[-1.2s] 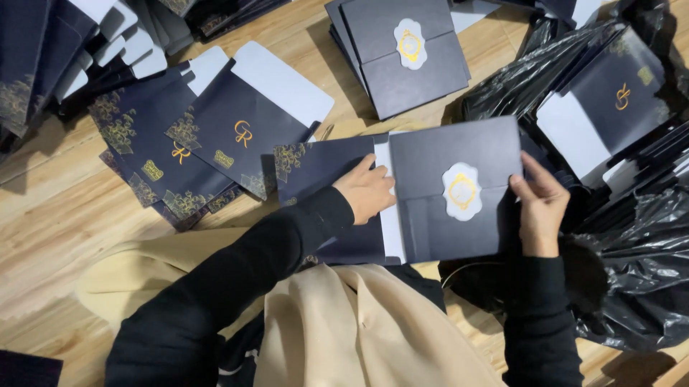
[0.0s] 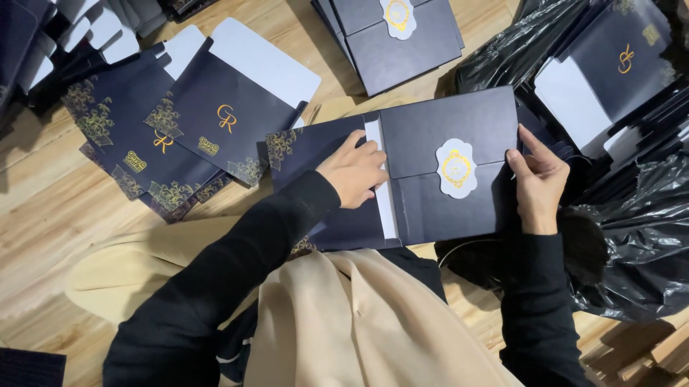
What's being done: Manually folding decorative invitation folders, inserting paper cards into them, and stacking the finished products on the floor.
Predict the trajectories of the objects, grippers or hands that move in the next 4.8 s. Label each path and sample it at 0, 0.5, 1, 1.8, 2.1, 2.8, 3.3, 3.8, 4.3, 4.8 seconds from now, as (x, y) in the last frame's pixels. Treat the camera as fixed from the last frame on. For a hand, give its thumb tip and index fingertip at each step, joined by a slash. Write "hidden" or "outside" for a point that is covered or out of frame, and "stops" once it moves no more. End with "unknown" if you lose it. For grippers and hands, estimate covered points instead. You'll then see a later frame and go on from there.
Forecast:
dark invitation card with white and gold seal: (452, 168) (440, 173) (444, 180) (456, 182) (455, 182) (432, 182) (411, 170) hidden hidden hidden
navy envelope with gold monogram: (326, 185) (317, 183) (325, 186) (331, 188) (330, 189) (315, 179) (343, 173) (370, 168) (168, 105) outside
left hand: (372, 195)/(371, 186) (369, 194)/(366, 187) (373, 136)/(368, 112) (382, 126)/(373, 120) (384, 128)/(376, 119) (257, 165)/(266, 165) (289, 172)/(286, 173) (312, 175)/(300, 179) (85, 175)/(80, 174) outside
right hand: (508, 153)/(522, 127) (492, 163)/(508, 139) (492, 172)/(509, 150) (513, 176)/(530, 153) (512, 176)/(529, 152) (478, 177)/(491, 157) (431, 164)/(451, 139) (406, 179)/(420, 159) (239, 140)/(247, 92) (102, 77)/(118, 54)

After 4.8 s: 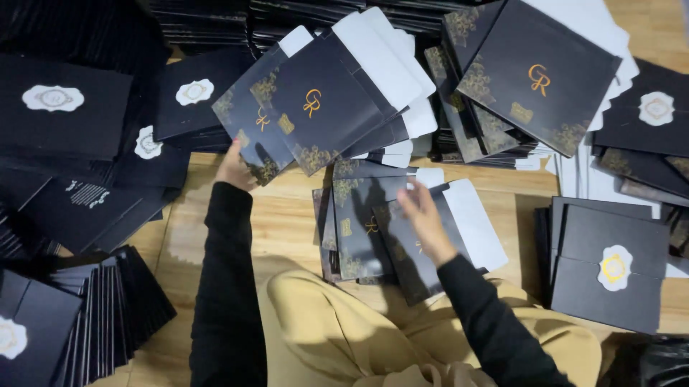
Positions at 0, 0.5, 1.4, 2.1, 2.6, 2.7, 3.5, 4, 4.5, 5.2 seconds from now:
navy envelope with gold monogram: (326, 99) (358, 93) (347, 84) (347, 84) (347, 84) (347, 84) (347, 84) (347, 84) (347, 84) hidden
dark invitation card with white and gold seal: (611, 268) (611, 268) (604, 261) (537, 248) (557, 232) (568, 244) outside outside outside outside
navy envelope with gold monogram: (436, 242) (436, 242) (429, 236) (423, 246) (431, 253) (429, 250) (458, 349) (451, 347) (460, 344) (475, 336)
navy envelope with gold monogram: (258, 114) (279, 96) hidden hidden hidden hidden hidden hidden hidden hidden
left hand: (241, 125)/(244, 135) (296, 109)/(295, 98) (471, 299)/(482, 264) (445, 261)/(461, 236) (461, 269)/(463, 268) (469, 274)/(470, 272) (510, 375)/(515, 382) (495, 376)/outside (499, 376)/outside (521, 377)/(524, 386)
right hand: (400, 194)/(409, 180) (407, 109)/(399, 125) (606, 282)/(650, 286) (575, 248)/(591, 242) (616, 241)/(638, 228) (630, 256)/(653, 240) outside outside outside outside

